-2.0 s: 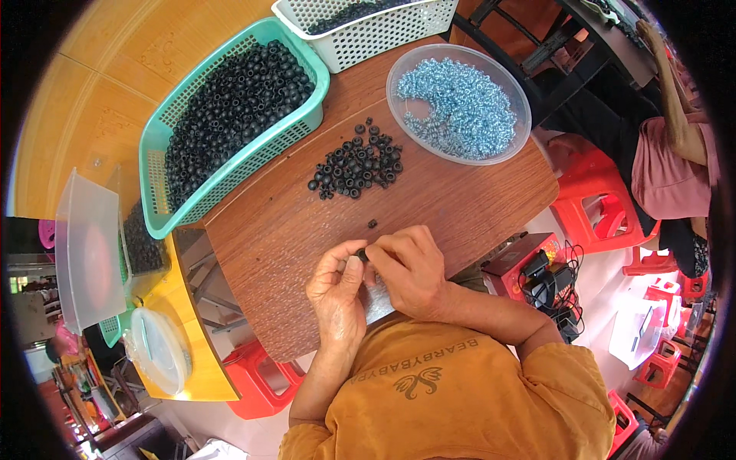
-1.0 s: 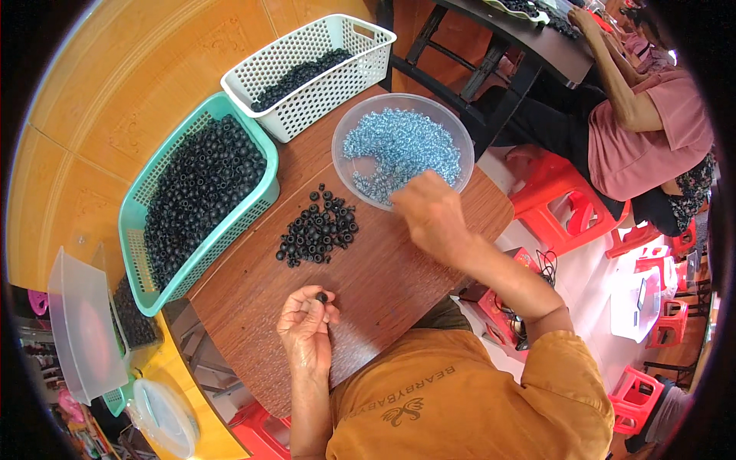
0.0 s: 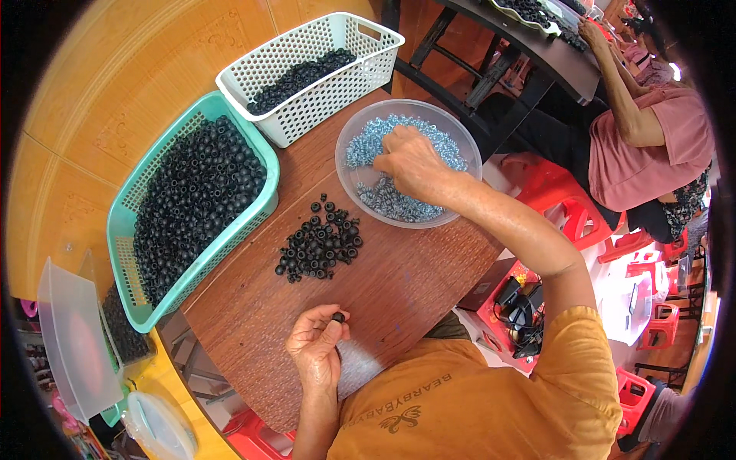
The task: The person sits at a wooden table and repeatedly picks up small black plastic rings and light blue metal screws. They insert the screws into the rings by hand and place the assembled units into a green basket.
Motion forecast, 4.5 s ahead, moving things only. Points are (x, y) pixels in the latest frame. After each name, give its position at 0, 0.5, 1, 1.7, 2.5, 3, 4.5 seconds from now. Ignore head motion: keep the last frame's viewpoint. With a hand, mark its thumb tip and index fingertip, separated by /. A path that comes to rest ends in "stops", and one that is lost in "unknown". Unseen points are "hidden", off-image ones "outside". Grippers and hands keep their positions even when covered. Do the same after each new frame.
black plastic ring: (338, 317) (338, 316) (338, 315) (340, 311) (268, 291) (248, 300) (344, 332)
left hand: (336, 319)/(331, 309) (337, 320)/(331, 308) (334, 317)/(331, 308) (338, 316)/(333, 303) (261, 295)/(259, 285) (243, 305)/(239, 296) (343, 336)/(339, 326)
right hand: (394, 169)/(383, 170) (378, 178)/(374, 179) (376, 189)/(376, 191) (379, 275)/(378, 270) (370, 273)/(370, 269) (296, 307)/(285, 303) (353, 333)/(364, 324)

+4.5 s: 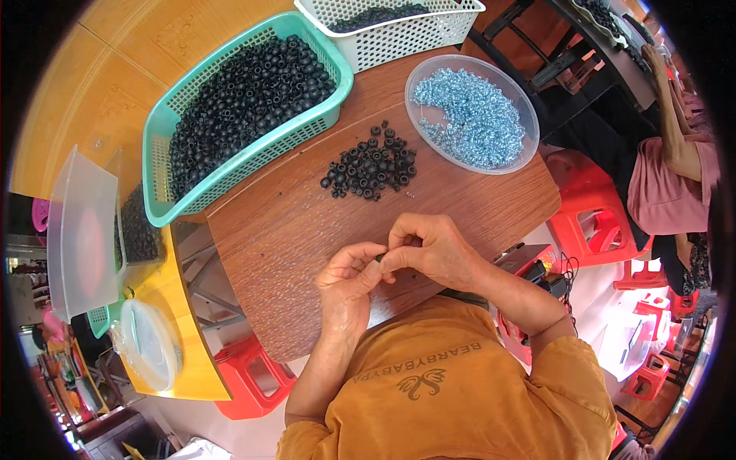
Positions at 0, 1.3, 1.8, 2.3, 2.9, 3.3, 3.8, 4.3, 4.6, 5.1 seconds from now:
black plastic ring: (379, 258) (371, 244) (378, 247) (383, 247) (389, 246) (386, 245) (386, 237) (390, 239) hidden hidden
left hand: (378, 261)/(375, 250) (366, 248)/(364, 234) (375, 250)/(370, 236) (381, 251)/(378, 237) (387, 251)/(384, 237) (383, 249)/(381, 237) (378, 239)/(377, 228) (382, 239)/(380, 232) (382, 239)/(379, 230) (360, 267)/(344, 243)
right hand: (389, 259)/(401, 254) (392, 248)/(391, 235) (392, 253)/(390, 241) (397, 251)/(398, 245) (405, 244)/(406, 242) (402, 244)/(398, 240) (400, 244)/(393, 226) (396, 245)/(395, 225) (394, 245)/(394, 229) (404, 177)/(407, 156)

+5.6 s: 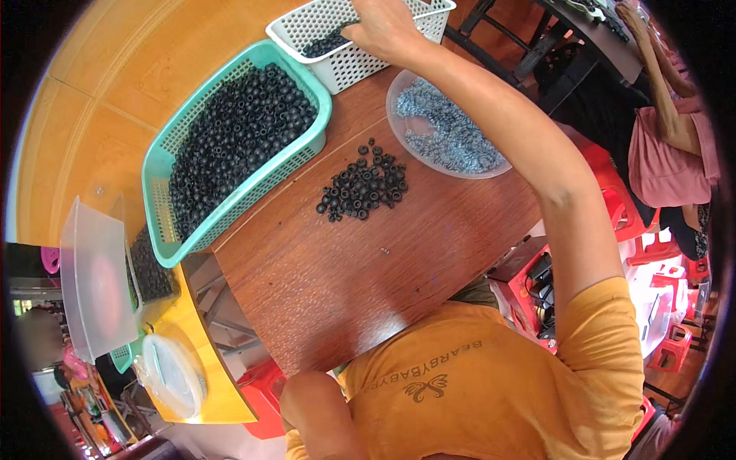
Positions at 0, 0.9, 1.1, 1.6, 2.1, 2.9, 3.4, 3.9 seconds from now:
black plastic ring: (321, 208) (321, 208) (316, 212) (316, 220) (362, 260) (375, 268) stops
light blue metal screw: (385, 251) hidden hidden (387, 249) (365, 269) hidden hidden hidden
right hand: (351, 25)/(349, 4) (394, 253)/(396, 252) (400, 254)/(403, 251) (392, 251)/(398, 246) (373, 271)/(382, 263) (394, 241)/(406, 233) (397, 212)/(395, 210) (398, 243)/(394, 233)

